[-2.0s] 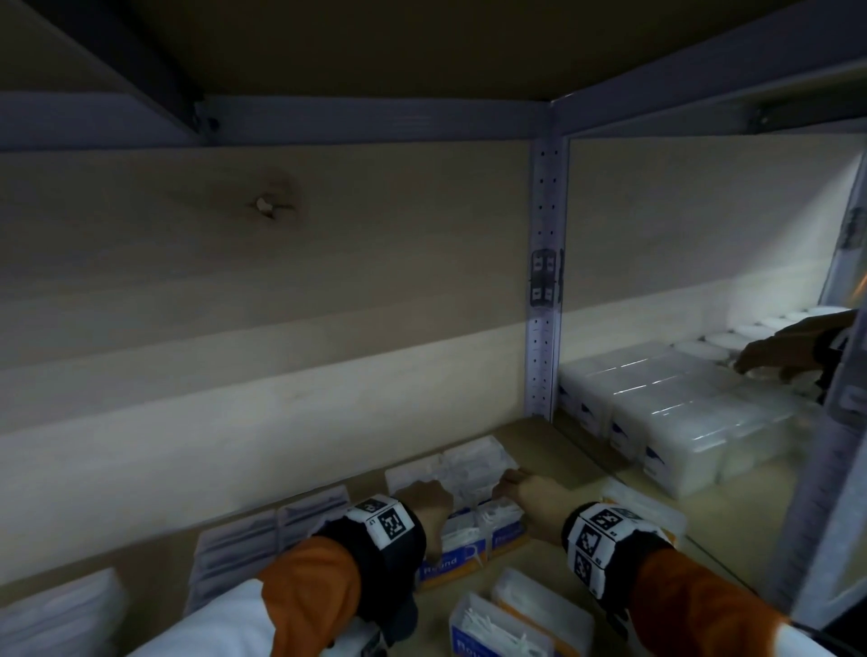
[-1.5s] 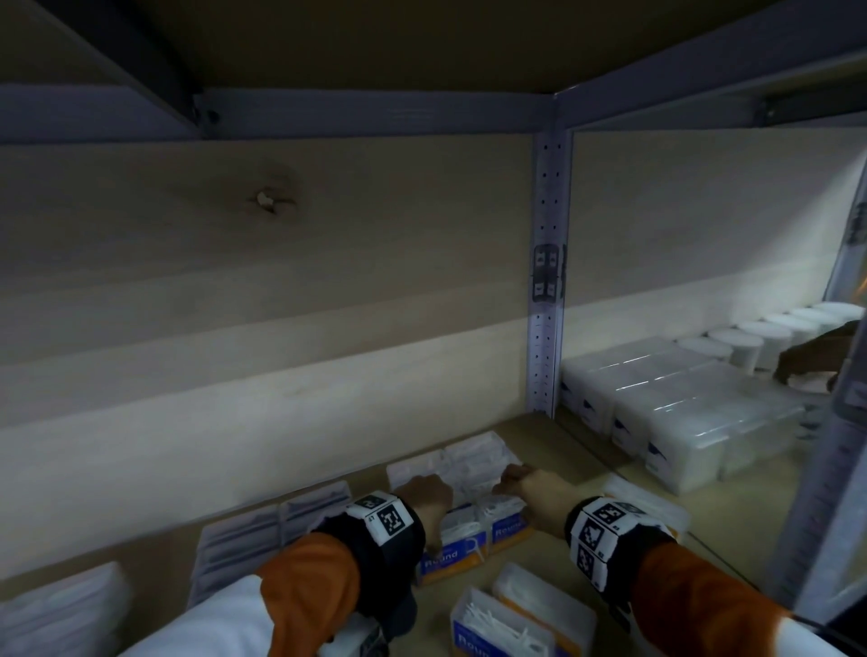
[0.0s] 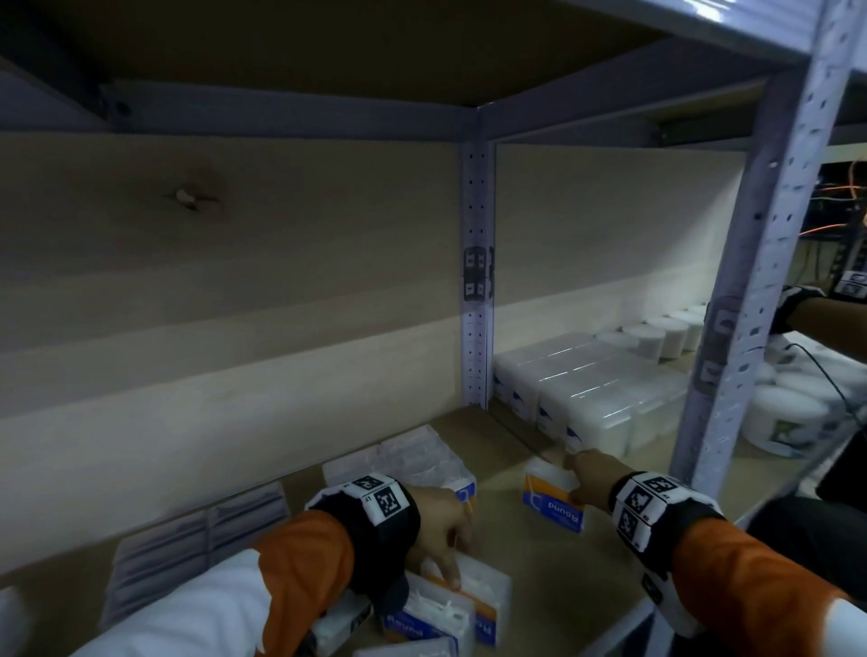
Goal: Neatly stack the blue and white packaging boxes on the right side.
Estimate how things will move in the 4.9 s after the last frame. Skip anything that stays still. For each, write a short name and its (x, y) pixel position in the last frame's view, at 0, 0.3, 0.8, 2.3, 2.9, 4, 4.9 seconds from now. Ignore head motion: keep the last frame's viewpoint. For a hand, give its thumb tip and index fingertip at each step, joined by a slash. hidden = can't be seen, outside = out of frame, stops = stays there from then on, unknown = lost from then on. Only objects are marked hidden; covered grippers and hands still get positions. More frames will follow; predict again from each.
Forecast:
blue and white packaging box: (477, 593) (462, 571) (461, 563) (461, 546) (449, 556) (450, 555) (438, 552)
blue and white packaging box: (554, 494) (550, 502) (543, 529) (542, 527) (544, 529) (526, 517) (518, 532)
left hand: (459, 581)/(466, 557) (457, 564)/(444, 544) (465, 555)/(458, 527) (430, 558)/(447, 512) (429, 554)/(433, 519) (434, 555)/(436, 518) (415, 557)/(405, 529)
right hand: (566, 490)/(559, 454) (561, 498)/(557, 467) (554, 527)/(552, 489) (556, 531)/(549, 487) (553, 533)/(554, 494) (526, 531)/(545, 500) (521, 538)/(523, 504)

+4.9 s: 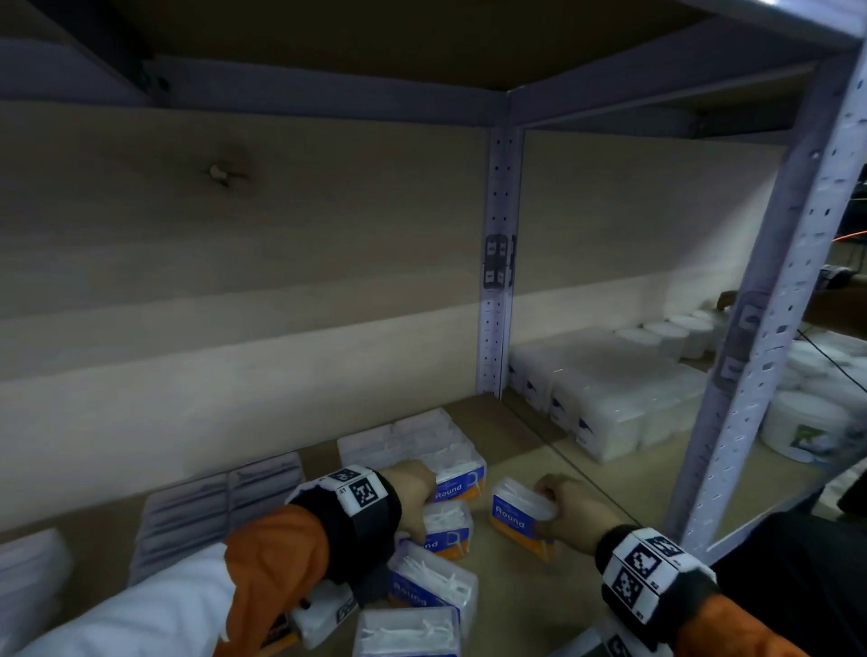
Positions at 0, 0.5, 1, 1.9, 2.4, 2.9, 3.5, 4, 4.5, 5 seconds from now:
blue and white packaging box: (444, 530) (404, 529) (407, 527) (409, 523) (413, 521) (412, 522) (404, 519) stops
blue and white packaging box: (524, 516) (476, 503) (460, 506) (455, 503) (458, 502) (458, 500) (464, 497) stops
blue and white packaging box: (433, 585) (433, 585) (433, 585) (433, 585) (433, 585) (433, 585) (433, 585) (437, 575) (480, 581) (481, 568)
blue and white packaging box: (408, 634) (408, 634) (408, 634) (408, 634) (408, 634) (408, 634) (408, 634) (409, 640) (413, 639) (416, 615)
left hand: (422, 532)/(414, 505) (387, 530)/(379, 502) (389, 530)/(379, 506) (393, 527)/(386, 499) (396, 523)/(390, 496) (399, 527)/(389, 495) (403, 535)/(410, 511) (411, 650)/(404, 604) (396, 647)/(402, 600) (388, 616)/(386, 591)
right hand: (527, 523)/(531, 491) (489, 489)/(470, 464) (478, 493)/(445, 466) (470, 490)/(443, 451) (476, 491)/(444, 452) (480, 490)/(446, 453) (447, 539)/(435, 513) (444, 591)/(435, 551) (493, 582)/(472, 529) (497, 561)/(468, 517)

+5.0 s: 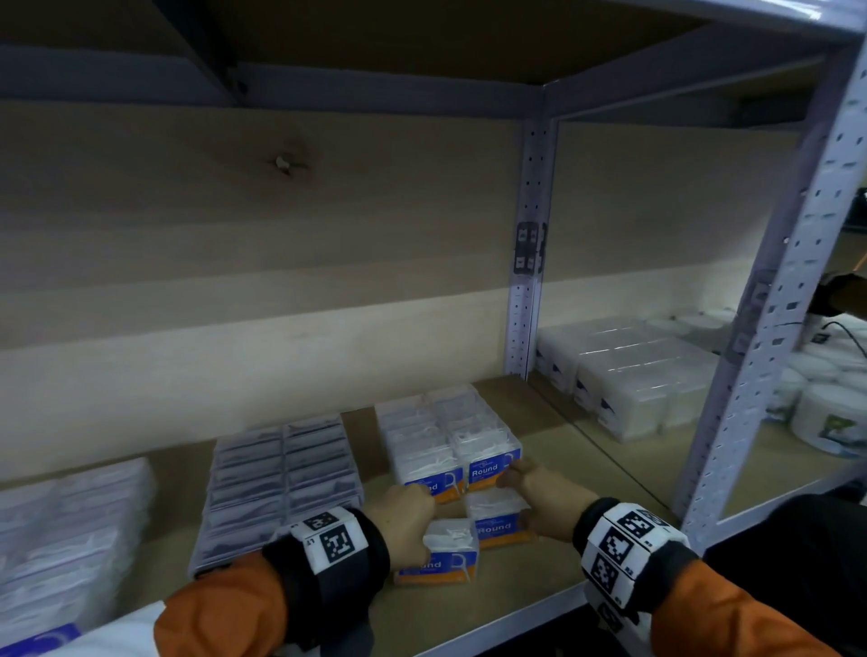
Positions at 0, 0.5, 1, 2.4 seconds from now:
blue and white packaging box: (500, 516) (502, 488) (499, 484) (499, 482)
blue and white packaging box: (440, 551) (446, 520) (453, 505) (451, 502)
left hand: (417, 542)/(416, 525) (422, 512)/(420, 497) (443, 500)/(431, 478) (429, 489)/(429, 475)
right hand: (515, 510)/(490, 473) (523, 477)/(496, 449) (519, 475)/(490, 443) (516, 470)/(493, 439)

